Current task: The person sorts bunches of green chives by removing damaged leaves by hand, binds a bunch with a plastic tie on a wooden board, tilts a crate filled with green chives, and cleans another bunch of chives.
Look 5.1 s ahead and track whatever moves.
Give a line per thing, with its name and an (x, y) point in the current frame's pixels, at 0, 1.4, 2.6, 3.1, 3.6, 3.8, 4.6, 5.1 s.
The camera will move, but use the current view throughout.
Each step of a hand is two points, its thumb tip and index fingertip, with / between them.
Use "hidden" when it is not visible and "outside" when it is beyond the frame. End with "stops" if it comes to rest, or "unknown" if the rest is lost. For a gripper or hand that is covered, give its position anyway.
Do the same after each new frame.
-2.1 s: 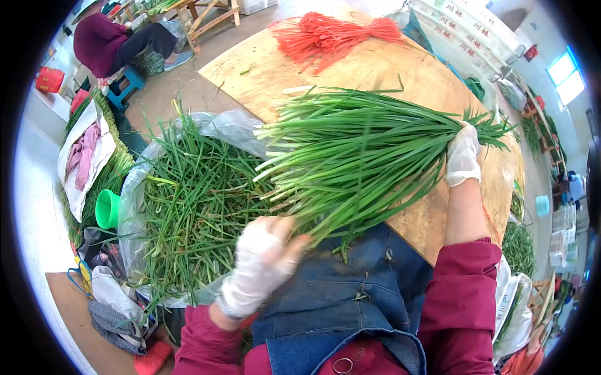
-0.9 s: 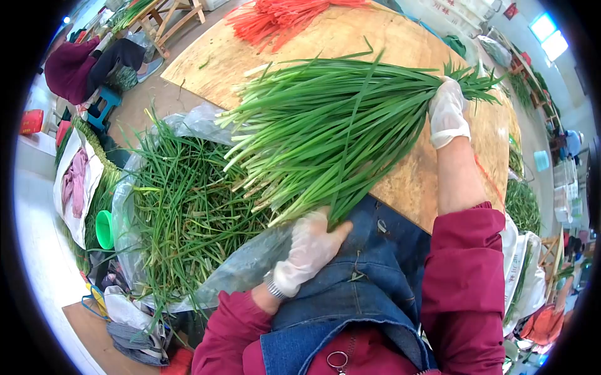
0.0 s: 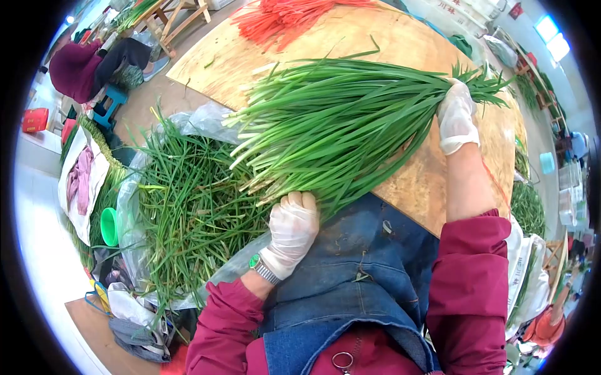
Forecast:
bunch of green chives: (343, 127) (350, 114) (352, 119) (352, 126) (351, 128) (338, 130) stops
left hand: (310, 206)/(306, 195) (258, 189)/(260, 186) (240, 202)/(235, 186) (152, 242)/(153, 242) (282, 202)/(284, 195) (225, 204)/(227, 209) (249, 184)/(253, 182) (294, 198)/(292, 197)
right hand: (449, 78)/(452, 86) (456, 97)/(447, 90) (459, 88)/(452, 85) (452, 83)/(449, 82) (449, 85)/(444, 85) (440, 86)/(435, 84) (443, 84)/(438, 83) (445, 83)/(442, 82)

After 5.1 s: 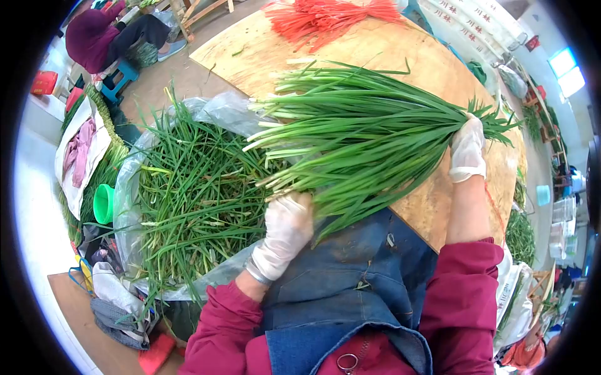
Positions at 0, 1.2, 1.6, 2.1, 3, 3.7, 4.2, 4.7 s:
left hand: (310, 201)/(308, 199) (269, 214)/(270, 206) (269, 223)/(264, 218) (306, 199)/(308, 198) (314, 208)/(309, 204) (172, 235)/(175, 230) (337, 217)/(340, 203) (325, 223)/(326, 222)

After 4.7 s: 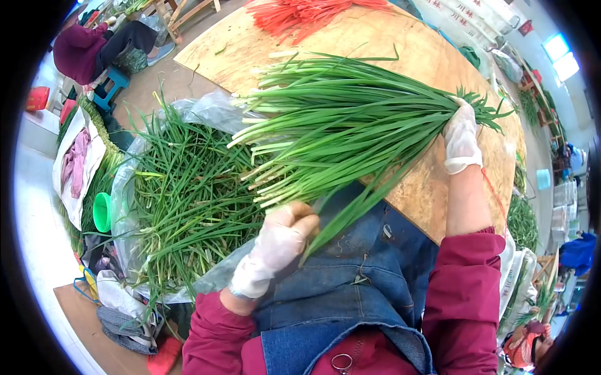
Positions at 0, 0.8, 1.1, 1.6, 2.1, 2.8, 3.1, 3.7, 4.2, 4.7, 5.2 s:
bunch of green chives: (350, 127) (346, 125) (349, 126) (355, 123) (357, 119) (353, 117) (347, 122) (354, 112) (358, 107) (348, 120) (349, 127)
single long chive stalk: (352, 216) (378, 193) (393, 186) (189, 229) hidden hidden hidden hidden hidden hidden hidden
left hand: (316, 218)/(316, 217) (220, 241)/(220, 228) (347, 238)/(346, 229) (151, 269)/(153, 263) unknown
right hand: (449, 96)/(450, 99) (451, 97)/(447, 95) (451, 97)/(443, 96) (454, 94)/(445, 91) (454, 95)/(451, 97) (451, 95)/(447, 94) (443, 87)/(440, 88) (443, 98)/(433, 98) (440, 92)/(440, 98) (435, 88)/(433, 89) (441, 87)/(444, 93)

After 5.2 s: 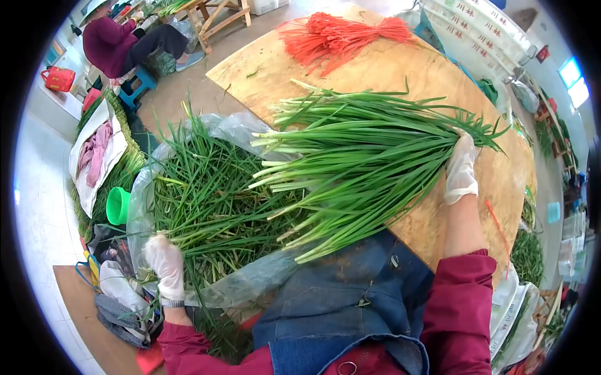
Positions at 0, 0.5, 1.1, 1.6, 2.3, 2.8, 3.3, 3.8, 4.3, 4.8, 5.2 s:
left hand: (164, 239)/(166, 237) (310, 219)/(309, 212) (301, 228)/(298, 222) (244, 234)/(239, 248) (228, 209)/(236, 225) (294, 213)/(293, 208) (218, 209)/(215, 211) (274, 220)/(274, 213) (304, 266)/(304, 249) (315, 251)/(312, 246) (290, 236)/(289, 236)

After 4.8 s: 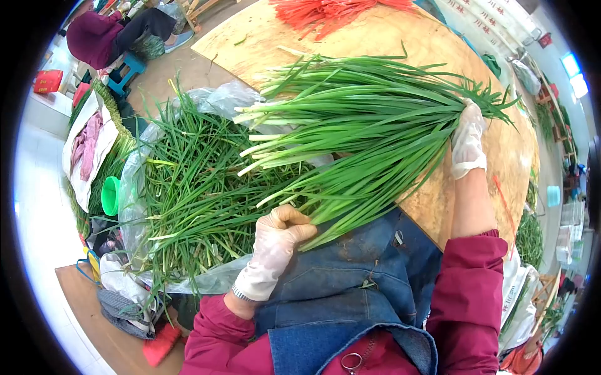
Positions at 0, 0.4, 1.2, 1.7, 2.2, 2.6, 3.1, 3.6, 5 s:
bunch of green chives: (366, 131) (363, 132) (364, 130) (359, 129) (361, 131) (367, 132) (371, 132) (373, 143) (374, 146)
left hand: (313, 229)/(310, 223) (284, 213)/(284, 213) (309, 209)/(301, 200) (252, 227)/(253, 224) (317, 217)/(308, 200) (287, 232)/(289, 226) (282, 172)/(278, 162) (292, 218)/(299, 206) (237, 208)/(236, 210)

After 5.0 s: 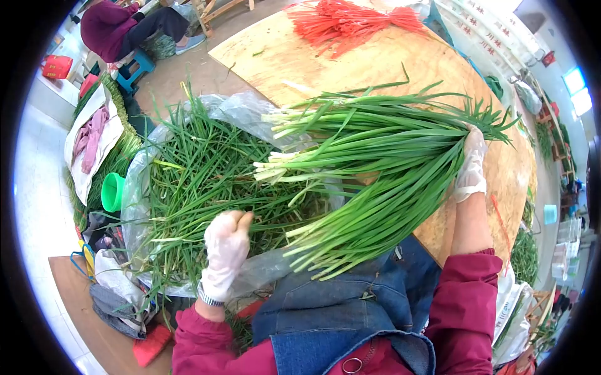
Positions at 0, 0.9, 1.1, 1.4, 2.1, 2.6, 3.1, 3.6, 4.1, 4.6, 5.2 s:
bunch of green chives: (380, 164) (380, 167) (384, 166) (380, 167) (393, 164) (386, 167) (384, 168) stops
left hand: (248, 217)/(246, 218) (257, 203)/(251, 196) (277, 190)/(278, 186) (149, 233)/(148, 231) (297, 140)/(304, 147) (282, 176)/(290, 167) (312, 205)/(308, 186) (314, 221)/(316, 212) (217, 226)/(222, 219) (305, 184)/(303, 184) (304, 203)/(296, 195)

